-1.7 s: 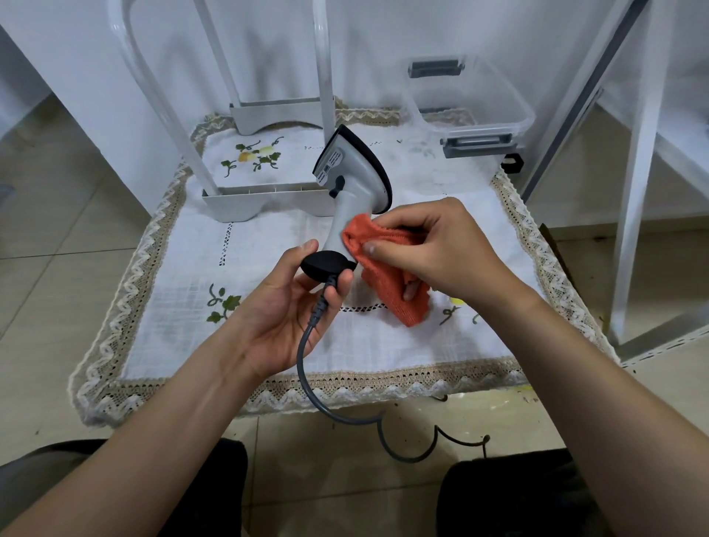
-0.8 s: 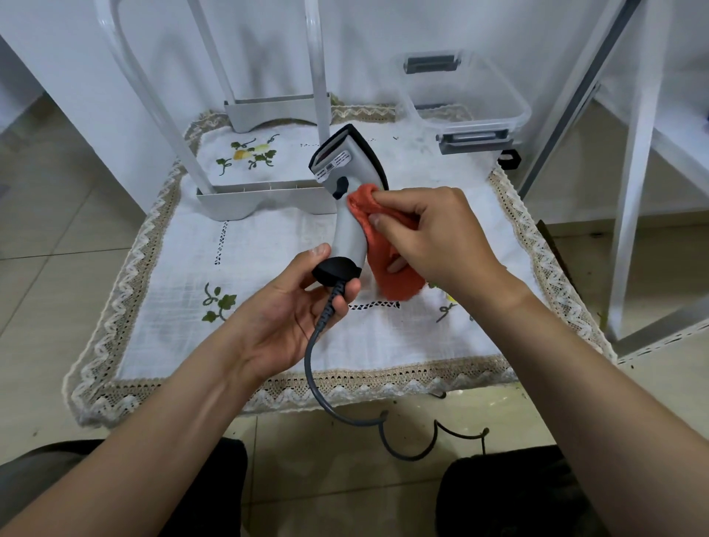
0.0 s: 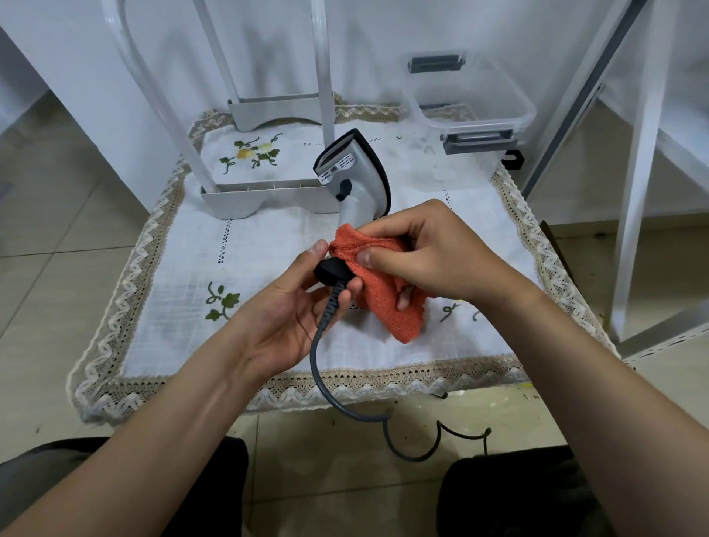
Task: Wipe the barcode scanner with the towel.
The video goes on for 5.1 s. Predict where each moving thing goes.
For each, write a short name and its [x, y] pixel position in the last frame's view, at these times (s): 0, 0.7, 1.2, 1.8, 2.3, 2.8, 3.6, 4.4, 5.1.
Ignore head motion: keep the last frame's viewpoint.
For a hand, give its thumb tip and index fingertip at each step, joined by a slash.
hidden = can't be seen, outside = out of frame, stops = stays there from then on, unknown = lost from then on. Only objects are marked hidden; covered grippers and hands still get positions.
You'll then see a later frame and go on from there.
grey and black barcode scanner: [356, 204] [363, 193] [363, 213] [349, 230] [352, 229] [338, 224] [335, 204] [339, 212] [340, 211]
orange-red towel: [382, 282] [406, 231] [404, 233] [393, 233] [394, 232] [412, 207] [404, 179] [388, 187] [387, 189]
left hand: [329, 243]/[352, 265] [352, 273]/[349, 253] [384, 320]/[365, 227] [351, 224]/[364, 237] [361, 230]/[361, 240] [348, 215]/[343, 230] [353, 201]/[337, 218] [368, 212]/[346, 211] [366, 213]/[339, 211]
right hand: [366, 254]/[346, 245] [406, 184]/[401, 192] [389, 185]/[392, 183] [371, 201]/[379, 184] [371, 199]/[377, 183] [413, 183]/[417, 150] [406, 158]/[379, 139] [391, 175]/[370, 165] [397, 177]/[373, 173]

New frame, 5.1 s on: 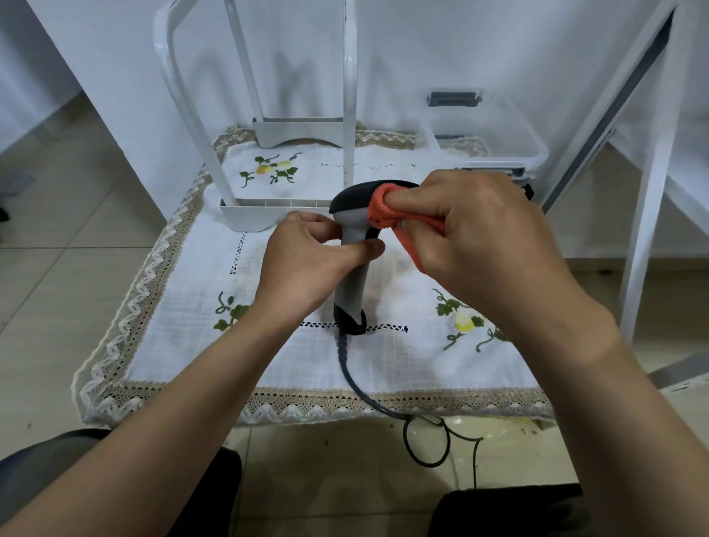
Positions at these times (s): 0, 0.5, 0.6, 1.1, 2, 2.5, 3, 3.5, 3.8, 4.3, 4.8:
grey and black barcode scanner: [354, 235] [350, 231] [350, 231] [350, 230] [350, 226] stops
orange-red towel: [403, 219] [404, 214] [404, 219] [415, 220] [429, 219] [432, 224] [441, 241] [399, 240] [399, 238] [423, 238] [397, 241]
left hand: [380, 239]/[353, 234] [373, 237]/[329, 259] [375, 238]/[330, 256] [375, 236]/[333, 258] [377, 231]/[347, 242] [374, 233]/[354, 240] [373, 228]/[351, 239] [375, 224]/[352, 252] [374, 227]/[329, 261] [369, 221]/[348, 244] [375, 223]/[340, 257]
right hand: [413, 209]/[390, 203] [413, 209]/[393, 208] [415, 211]/[392, 208] [422, 208]/[410, 212] [430, 203]/[407, 194] [433, 206]/[406, 195] [433, 210]/[404, 204] [396, 199]/[374, 180] [401, 198]/[380, 187] [424, 198]/[401, 191] [398, 199]/[374, 187]

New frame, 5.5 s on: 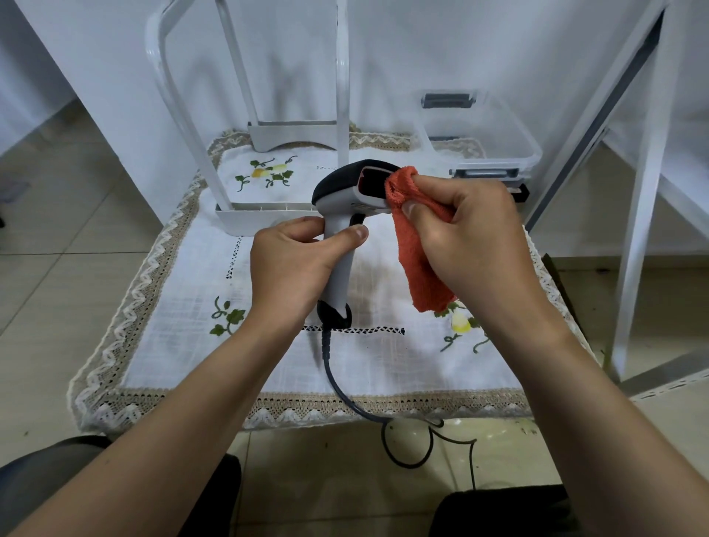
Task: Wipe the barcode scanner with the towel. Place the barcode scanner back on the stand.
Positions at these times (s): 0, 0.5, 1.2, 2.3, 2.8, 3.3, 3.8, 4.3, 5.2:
grey and black barcode scanner: [339, 223] [346, 226] [342, 217] [337, 213] [347, 115] outside outside outside outside
orange-red towel: [413, 241] [386, 242] [408, 230] [464, 272] stops
left hand: [366, 224]/[341, 249] [369, 234]/[356, 257] [366, 221]/[358, 236] [349, 206]/[342, 227] [346, 95]/[354, 120] outside outside outside outside
right hand: [417, 203]/[400, 202] [392, 201]/[359, 194] [415, 194]/[414, 204] [440, 211]/[458, 206] [314, 170]/[314, 163] outside outside outside outside

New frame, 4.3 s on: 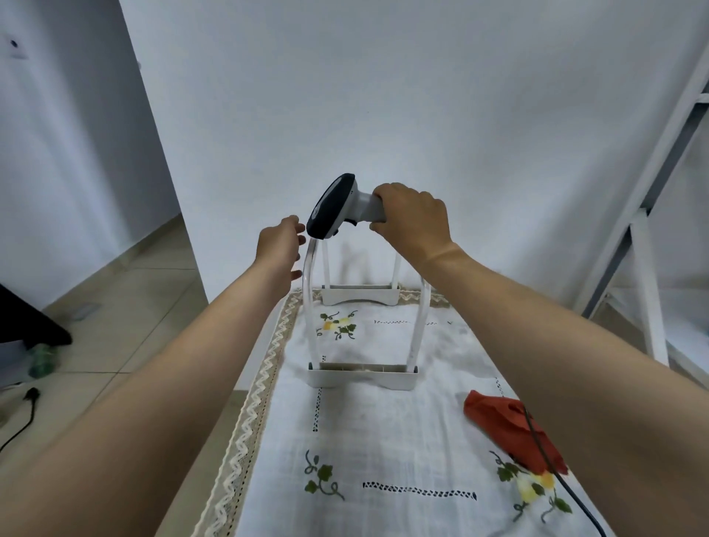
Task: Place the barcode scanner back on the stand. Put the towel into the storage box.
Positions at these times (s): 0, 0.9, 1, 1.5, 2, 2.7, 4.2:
grey and black barcode scanner: [361, 207] [358, 221] [359, 221] [361, 223] [366, 223] [359, 223] [359, 223]
orange-red towel: [512, 430] [512, 430] [512, 430] [512, 430] [512, 430] [517, 427] [520, 277]
left hand: [293, 222]/[308, 230] [302, 232]/[309, 238] [303, 235]/[306, 239] [309, 235]/[307, 237] [351, 208]/[344, 190] [483, 344]/[513, 346] [514, 257]/[498, 261]
right hand: [379, 221]/[381, 205] [375, 237]/[384, 217] [375, 237]/[383, 217] [381, 249]/[388, 209] [431, 233]/[440, 217] [529, 444]/[513, 397] [535, 275]/[534, 269]

